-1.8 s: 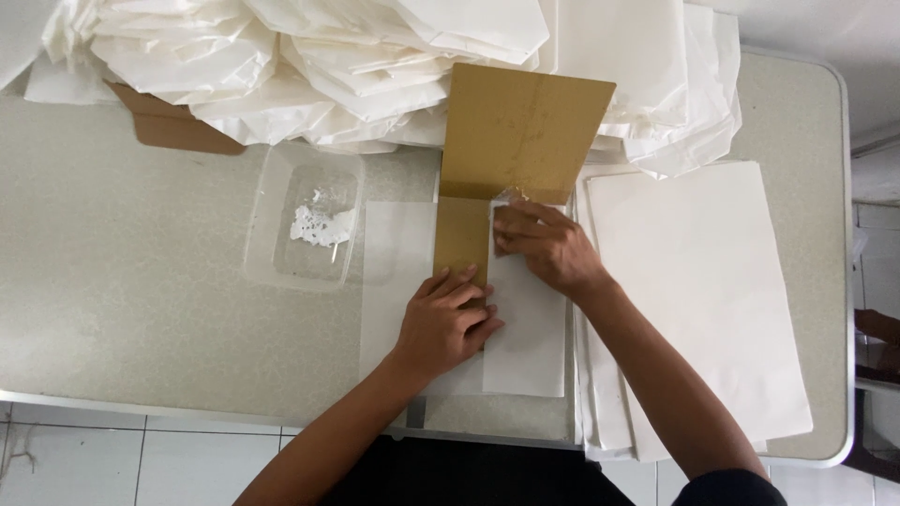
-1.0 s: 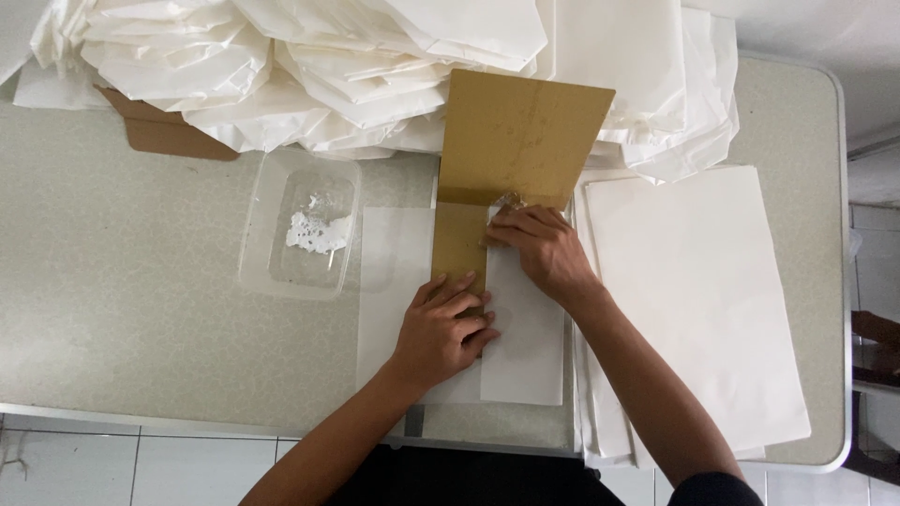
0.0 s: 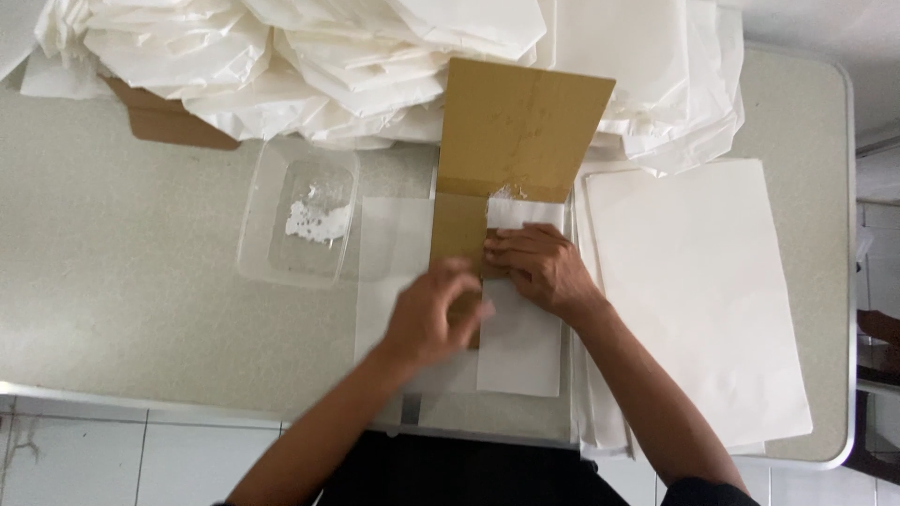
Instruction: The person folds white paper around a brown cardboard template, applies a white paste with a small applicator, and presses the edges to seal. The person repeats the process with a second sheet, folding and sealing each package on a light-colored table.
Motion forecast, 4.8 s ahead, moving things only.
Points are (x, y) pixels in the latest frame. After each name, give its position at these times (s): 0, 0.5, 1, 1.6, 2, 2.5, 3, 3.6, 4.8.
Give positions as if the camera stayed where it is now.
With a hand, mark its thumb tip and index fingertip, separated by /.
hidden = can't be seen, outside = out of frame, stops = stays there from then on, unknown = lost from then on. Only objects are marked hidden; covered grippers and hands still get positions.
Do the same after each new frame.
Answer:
small brown paste applicator: (494, 250) (495, 255) (504, 269) (288, 219) (287, 214) (529, 245) (527, 261) (509, 270) (507, 311)
left hand: (486, 301)/(478, 287) (508, 229)/(518, 213) (512, 218)/(527, 224) (512, 223)/(519, 231) (513, 225)/(515, 234) (524, 223)/(522, 225) (531, 223)/(536, 221) (529, 222)/(536, 222) (519, 226)/(536, 227)
right hand: (510, 257)/(491, 261) (512, 252)/(500, 263) (523, 272)/(500, 270) (303, 216)/(297, 233) (301, 208)/(274, 201) (536, 255)/(522, 253) (541, 280)/(512, 281) (518, 281)/(506, 293) (516, 314)/(507, 333)

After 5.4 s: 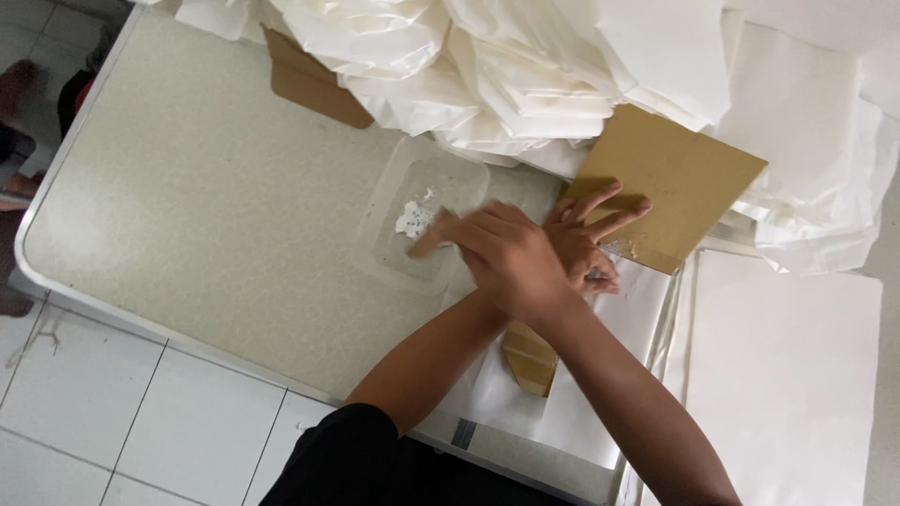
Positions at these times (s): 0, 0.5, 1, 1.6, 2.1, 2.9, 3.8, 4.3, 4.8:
small brown paste applicator: (430, 235) (397, 230) (557, 284) (588, 328) (581, 346) (573, 436) (582, 337) (427, 212) (429, 214)
left hand: (617, 293)/(619, 280) (620, 287)/(617, 275) (615, 274)/(627, 253) (611, 273)/(620, 271) (605, 262)/(622, 270) (619, 252)/(634, 268) (617, 250)/(623, 266) (606, 253)/(618, 266) (606, 256)/(617, 270)
right hand: (453, 232)/(435, 236) (406, 223)/(399, 231) (571, 296)/(574, 276) (607, 343)/(591, 350) (601, 374)/(583, 378) (583, 440)/(578, 464) (585, 347)/(576, 346) (446, 208)/(428, 225) (444, 212)/(432, 196)

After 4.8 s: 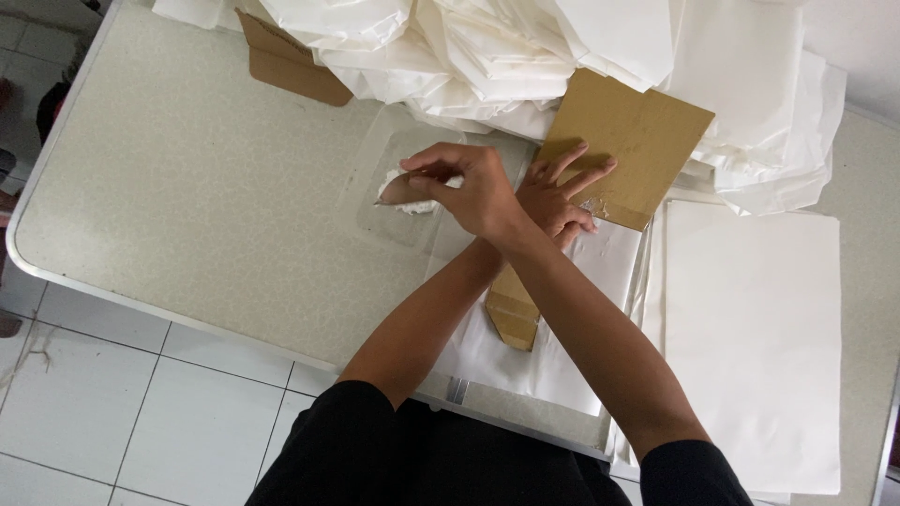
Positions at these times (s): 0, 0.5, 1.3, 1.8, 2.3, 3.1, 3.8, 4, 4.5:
white paper sheet: (591, 281) (591, 281) (591, 281) (591, 281) (591, 281) (591, 281) (595, 294) (596, 296) (611, 297)
small brown paste applicator: (405, 188) (580, 275) (550, 328) (538, 389) (529, 370) (407, 228) stops
left hand: (579, 222)/(591, 235) (579, 225)/(587, 229) (576, 221)/(593, 239) (578, 221)/(596, 239) (583, 220)/(598, 235) (572, 229)/(584, 228) (512, 223)/(508, 186) (505, 224)/(496, 194) (526, 200)/(540, 193)
right hand: (417, 182)/(404, 165) (598, 279)/(602, 258) (553, 347)/(541, 341) (553, 381)/(540, 394) (544, 379)/(530, 390) (490, 235)/(481, 225) (625, 249)/(635, 228) (618, 254)/(628, 229) (617, 253)/(621, 228)

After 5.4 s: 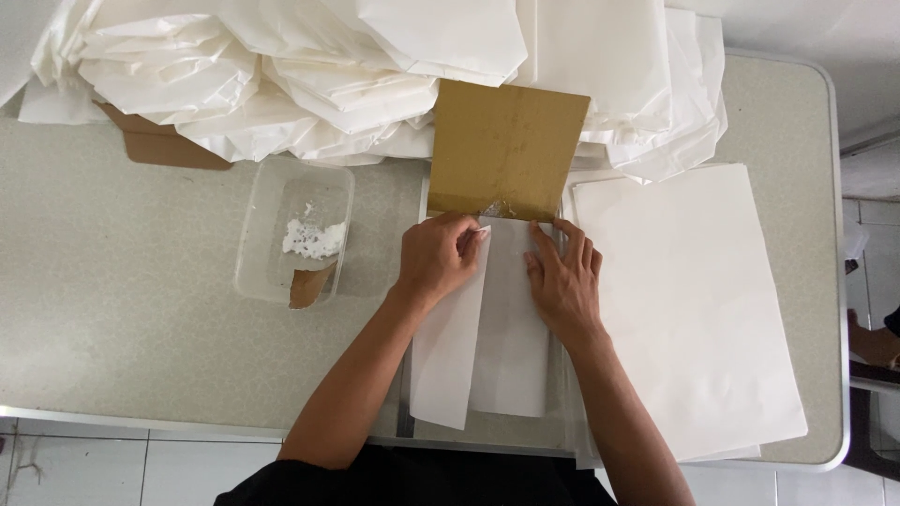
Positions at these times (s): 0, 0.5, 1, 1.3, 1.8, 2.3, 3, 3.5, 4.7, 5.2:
white paper sheet: (482, 316) (482, 311) (480, 312) (480, 312) (499, 312) (505, 314) (489, 311) (490, 309) (483, 313) (481, 313)
left hand: (478, 234)/(476, 234) (444, 202)/(446, 214) (484, 224)/(482, 223) (471, 238)/(478, 231) (513, 312)/(496, 252) (524, 320)/(501, 255) (471, 252)/(470, 218) (466, 239)/(465, 216) stops
right hand: (532, 254)/(530, 232) (516, 262)/(521, 233) (517, 261)/(519, 232) (517, 261)/(519, 233) (519, 259)/(521, 232) (521, 259)/(519, 232) (524, 256)/(516, 241) (522, 240)/(520, 243) (511, 236)/(514, 241) (513, 235)/(516, 238)

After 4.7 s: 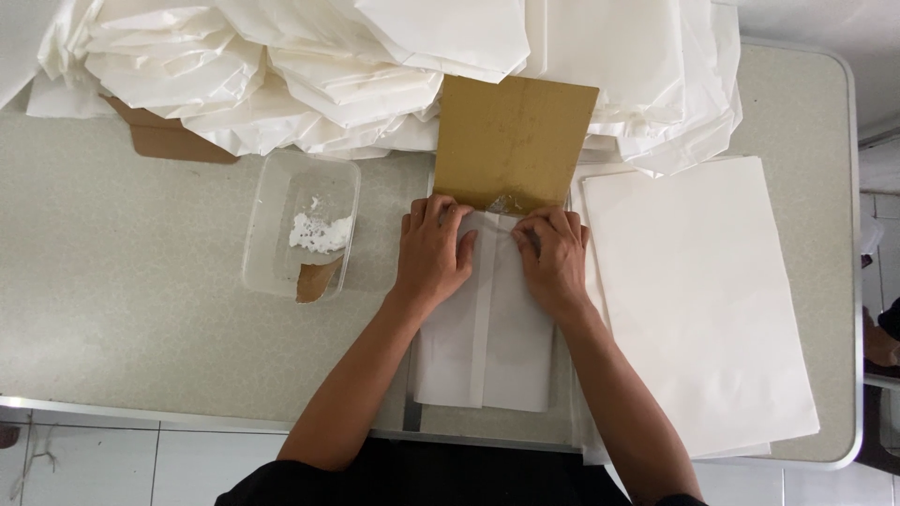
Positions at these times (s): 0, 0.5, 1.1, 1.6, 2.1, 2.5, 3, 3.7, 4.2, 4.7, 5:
brown cardboard template: (506, 177) (506, 177) (506, 177) (506, 177) (506, 177) (516, 181) (525, 203) (496, 301) (526, 355) (498, 364) (499, 362)
white paper sheet: (487, 311) (485, 311) (489, 309) (497, 306) (494, 291) (482, 302) (518, 329) (730, 313) (620, 188) (508, 222) (512, 221)
left hand: (470, 233)/(468, 214) (473, 234)/(470, 214) (490, 257)/(494, 221) (504, 389)/(500, 293) (485, 271)/(459, 215) (482, 240)/(446, 184) (473, 217)/(470, 202) (444, 347)/(452, 338) (442, 323)/(444, 291) (455, 329)/(460, 286) (455, 328)/(460, 289)
right hand: (516, 232)/(519, 236) (518, 231)/(521, 234) (520, 228)/(524, 225) (522, 227)/(527, 223) (554, 206)/(558, 189) (577, 204)/(594, 173) (616, 204)/(655, 175) (620, 203)/(635, 231) (451, 268)/(487, 266) (537, 127)/(543, 102) (546, 129)/(555, 123)

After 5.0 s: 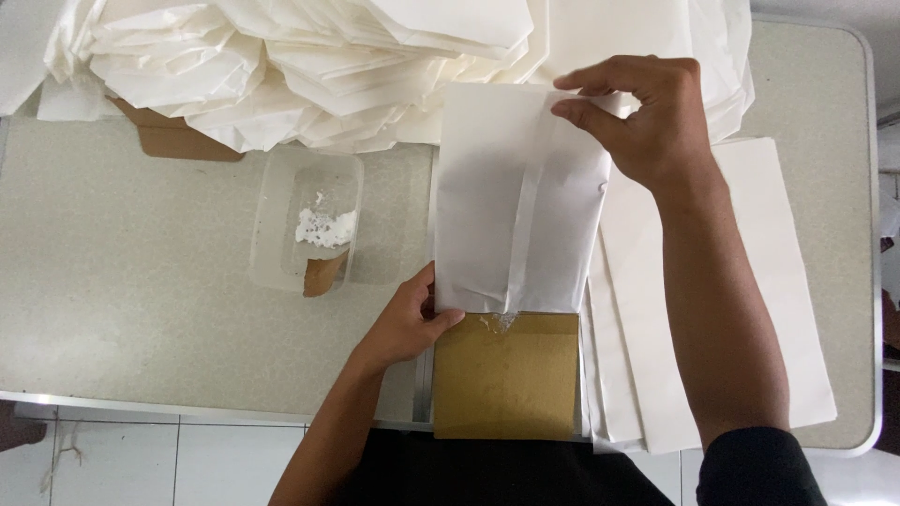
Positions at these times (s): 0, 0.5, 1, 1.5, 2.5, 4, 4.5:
white paper sheet: (519, 200) (522, 202) (518, 207) (524, 206) (520, 209) (504, 223) (522, 230)
left hand: (463, 311)/(468, 272) (463, 313)/(468, 274) (463, 315)/(466, 276) (463, 317)/(468, 284) (476, 182)/(444, 155) (547, 275)/(534, 225) (519, 232)/(480, 194)
right hand: (551, 103)/(560, 95) (548, 111)/(548, 83) (550, 115)/(561, 108) (531, 151)/(561, 139) (525, 151)/(546, 141) (497, 169)/(510, 151) (501, 188)/(506, 168)

